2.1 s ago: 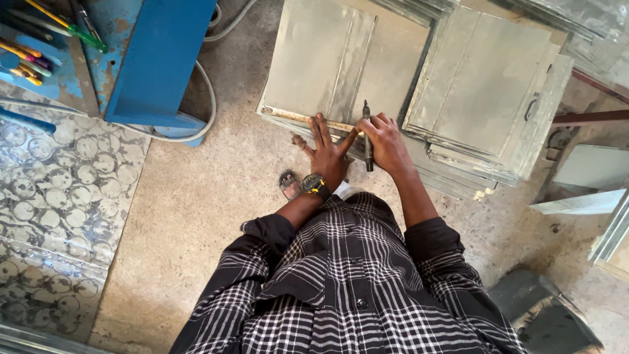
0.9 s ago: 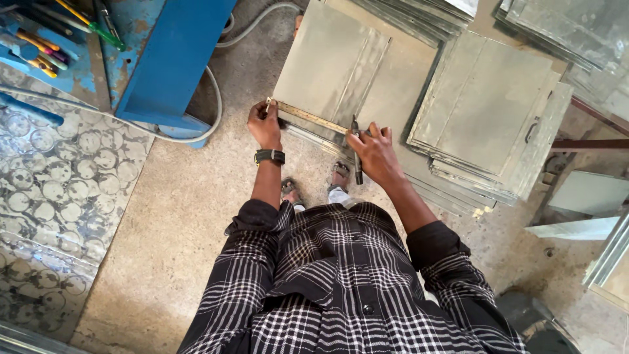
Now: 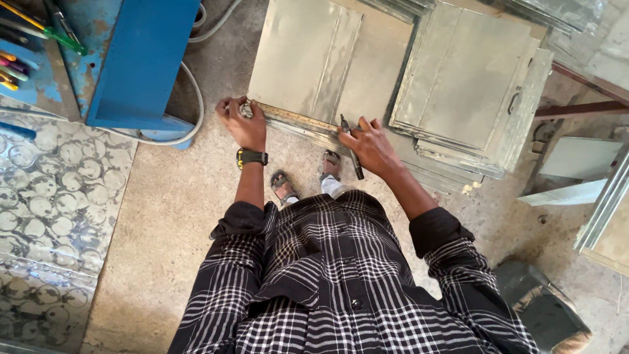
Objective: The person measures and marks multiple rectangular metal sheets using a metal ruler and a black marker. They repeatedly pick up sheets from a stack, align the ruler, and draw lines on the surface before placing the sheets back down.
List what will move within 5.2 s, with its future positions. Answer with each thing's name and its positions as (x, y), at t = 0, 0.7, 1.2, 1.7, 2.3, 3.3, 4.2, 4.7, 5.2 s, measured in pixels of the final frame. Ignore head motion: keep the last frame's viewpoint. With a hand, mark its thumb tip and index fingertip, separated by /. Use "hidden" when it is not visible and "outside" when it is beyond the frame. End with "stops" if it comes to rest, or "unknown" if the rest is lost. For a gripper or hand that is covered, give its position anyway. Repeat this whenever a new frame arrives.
black marker: (352, 148) (348, 149) (353, 142) (362, 118) (364, 119) (362, 122) (364, 120) (360, 138) (356, 141)
left hand: (252, 103)/(244, 101) (334, 131)/(288, 95) (342, 128)/(293, 96) (342, 127)/(293, 96) (346, 129)/(295, 95) (345, 128)/(296, 96) (345, 130)/(294, 97) stops
right hand: (356, 141)/(339, 131) (351, 144)/(340, 136) (341, 142)/(342, 131) (343, 120)/(351, 112) (343, 124)/(344, 119) (342, 126)/(343, 121) (342, 116)/(344, 112) (344, 142)/(346, 125) (346, 141)/(347, 129)

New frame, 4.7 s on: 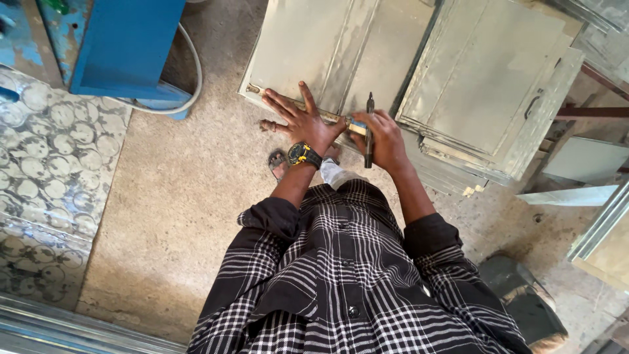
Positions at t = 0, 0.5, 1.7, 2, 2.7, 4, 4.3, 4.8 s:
black marker: (370, 132) (364, 133) (380, 73) (404, 35) (405, 22) (412, 20) (410, 61) (427, 122)
small tape measure: (356, 127) (353, 128) (367, 70) (389, 35) (395, 18) (398, 22) (400, 52) (411, 110)
rectangular metal sheet: (310, 45) (310, 45) (310, 45) (310, 45) (310, 45) (310, 45) (313, 56) (268, 9)
left hand: (350, 120)/(299, 79) (352, 122)/(300, 80) (352, 66)/(299, 22) (378, 32)/outside (386, 13)/outside (371, 22)/outside (273, 50)/(241, 49) (196, 6)/(192, 18)
right hand: (352, 134)/(356, 116) (354, 133)/(356, 120) (361, 76)/(365, 55) (386, 38)/(392, 17) (393, 26)/outside (400, 24)/outside (395, 55)/(403, 43) (404, 117)/(419, 107)

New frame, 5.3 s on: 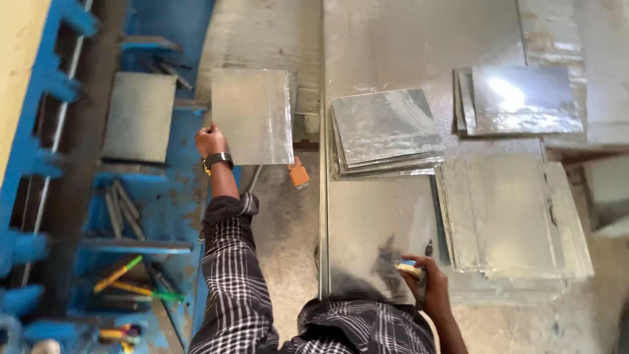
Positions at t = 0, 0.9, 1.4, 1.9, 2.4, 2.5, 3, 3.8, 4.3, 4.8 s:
black marker: (424, 276) (392, 287) (397, 307) (438, 281) (458, 274) (454, 271) (396, 274) (383, 255) (353, 251) (382, 216)
small tape measure: (408, 266) (380, 281) (389, 299) (427, 269) (444, 264) (439, 263) (380, 271) (372, 246) (341, 238) (372, 203)
rectangular metal sheet: (252, 116) (237, 124) stops
rectangular metal sheet: (385, 125) (385, 125) (385, 125) (362, 98) (311, 176) (308, 214) (309, 240) (327, 252) stops
left hand: (213, 119)/(212, 129) (325, 131)/(289, 109) unknown
right hand: (402, 272)/(414, 267) (372, 284)/(384, 276) (382, 302)/(393, 292) (419, 274)/(433, 268) (435, 268)/(451, 264) (430, 266)/(444, 261) (376, 277)/(386, 268) (371, 254)/(370, 247) (350, 252)/(348, 248) (387, 212)/(371, 206)

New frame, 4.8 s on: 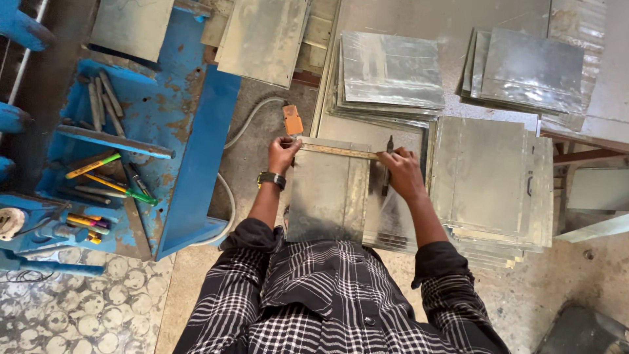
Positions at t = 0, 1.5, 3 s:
left hand: (301, 139)/(293, 139) (372, 180)/(366, 157) (364, 178)/(357, 150)
right hand: (392, 165)/(378, 155) (384, 166)/(377, 157) (380, 165)/(379, 153)

